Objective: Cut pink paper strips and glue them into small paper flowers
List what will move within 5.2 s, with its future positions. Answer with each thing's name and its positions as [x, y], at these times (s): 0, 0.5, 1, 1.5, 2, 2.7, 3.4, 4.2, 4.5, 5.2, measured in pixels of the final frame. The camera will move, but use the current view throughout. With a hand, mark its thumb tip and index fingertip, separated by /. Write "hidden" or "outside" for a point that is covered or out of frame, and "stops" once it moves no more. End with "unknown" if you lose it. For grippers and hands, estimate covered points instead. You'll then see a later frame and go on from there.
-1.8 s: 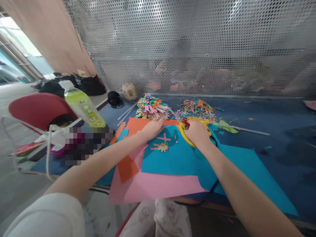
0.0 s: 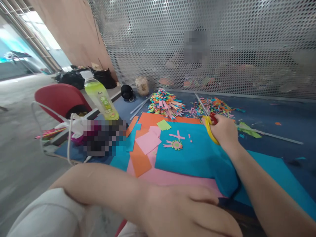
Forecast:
yellow and red handled scissors: [209, 120] [208, 122] [203, 124] [201, 125] [199, 127] [196, 131] [194, 133] stops
small pink paper square: [148, 142] [148, 142] [151, 143] [159, 130] [167, 117] [162, 114] [161, 114] [163, 114] [163, 114] [165, 117]
left hand: outside outside [149, 154]/[150, 134] [141, 128]/[148, 122] [164, 117]/[162, 112] [160, 116]/[156, 111] [160, 117]/[157, 109] [160, 117]/[157, 109] [159, 117]/[157, 109] [162, 120]/[161, 111]
right hand: [210, 120]/[209, 122] [208, 120]/[209, 124] [202, 122]/[205, 124] [200, 123]/[203, 122] [194, 126]/[197, 127] [187, 134]/[194, 137] [185, 136]/[191, 138] [184, 136]/[195, 140] stops

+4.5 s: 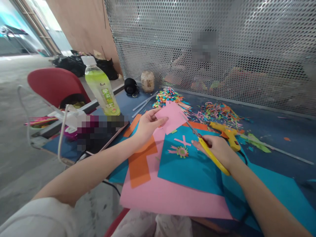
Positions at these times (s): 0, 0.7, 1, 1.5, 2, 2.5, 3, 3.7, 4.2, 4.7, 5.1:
small pink paper square: [172, 117] [174, 121] [173, 121] [175, 124] [175, 124] [177, 127] [178, 133] hidden hidden hidden hidden
narrow pink paper strip: hidden hidden hidden hidden hidden hidden [184, 122] [184, 122] [181, 127] [179, 124] [177, 119]
left hand: [168, 119]/[165, 110] [171, 123]/[168, 112] [170, 122]/[169, 112] [173, 127]/[171, 115] [173, 127]/[171, 116] [175, 128]/[174, 118] [175, 133]/[174, 124] [173, 137]/[180, 123] [172, 133]/[179, 126] [172, 134]/[178, 122] [173, 135]/[179, 119]

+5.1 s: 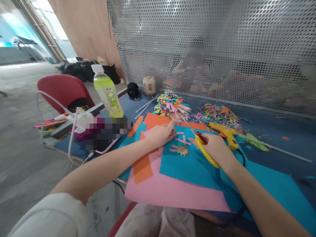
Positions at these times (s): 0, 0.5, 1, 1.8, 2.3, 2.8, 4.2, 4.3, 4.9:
yellow and red handled scissors: [198, 138] [198, 139] [203, 134] [202, 136] [200, 139] [198, 141] [196, 144] stops
narrow pink paper strip: [176, 118] [176, 117] [179, 125] [180, 132] [176, 134] [156, 113] [161, 113] [163, 113] [165, 113]
left hand: [174, 135]/[179, 119] [174, 134]/[178, 119] [180, 129]/[178, 121] [185, 140]/[184, 129] [185, 144]/[185, 130] [172, 120]/[163, 113] [174, 120]/[167, 116] stops
right hand: [193, 139]/[200, 145] [192, 139]/[199, 145] [190, 136]/[193, 136] [188, 139]/[190, 134] unknown

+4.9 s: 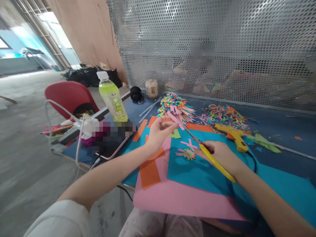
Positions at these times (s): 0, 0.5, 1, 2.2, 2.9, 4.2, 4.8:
narrow pink paper strip: [176, 120] [176, 120] [176, 120] [175, 123] [177, 124] [180, 125] [180, 128]
left hand: [179, 124]/[172, 119] [178, 124]/[171, 119] [178, 124]/[172, 119] [177, 122]/[174, 126] [178, 123]/[174, 128] [179, 124]/[176, 130] [180, 126]/[177, 132]

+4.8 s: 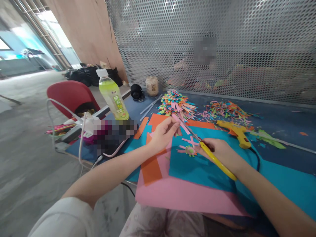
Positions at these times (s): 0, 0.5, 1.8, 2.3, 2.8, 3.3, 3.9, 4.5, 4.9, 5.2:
yellow and red handled scissors: [203, 145] [203, 144] [201, 144] [204, 141] [207, 139] [210, 140] [210, 140] [207, 142] [208, 142] [209, 140]
narrow pink paper strip: [182, 124] [182, 125] [187, 130] [183, 125] [183, 127] [181, 126] [180, 116] [185, 121] hidden hidden
left hand: [181, 122]/[178, 129] [181, 123]/[179, 129] [186, 128]/[183, 133] [184, 125]/[181, 128] [184, 126]/[180, 129] [182, 126]/[177, 124] [178, 122]/[170, 112] [184, 129]/[172, 119] [185, 128]/[174, 120] [184, 131]/[182, 130]
right hand: [193, 148]/[204, 153] [193, 147]/[206, 154] [191, 146]/[201, 152] [195, 141]/[201, 147] [197, 140]/[201, 143] [200, 140]/[205, 143] [202, 143]/[207, 143] [199, 146]/[206, 148] [200, 144]/[210, 150] [201, 142]/[213, 148]

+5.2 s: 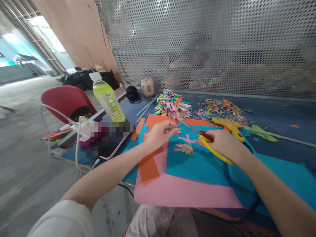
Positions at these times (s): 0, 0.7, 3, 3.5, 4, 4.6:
narrow pink paper strip: hidden hidden hidden [174, 125] [177, 132] [177, 130]
left hand: [179, 130]/[177, 129] [164, 138]/[173, 131] [165, 122]/[171, 114] [174, 125]/[174, 117] [178, 132]/[178, 123] [177, 130]/[176, 120]
right hand: [196, 140]/[208, 144] [202, 135]/[210, 137] unknown

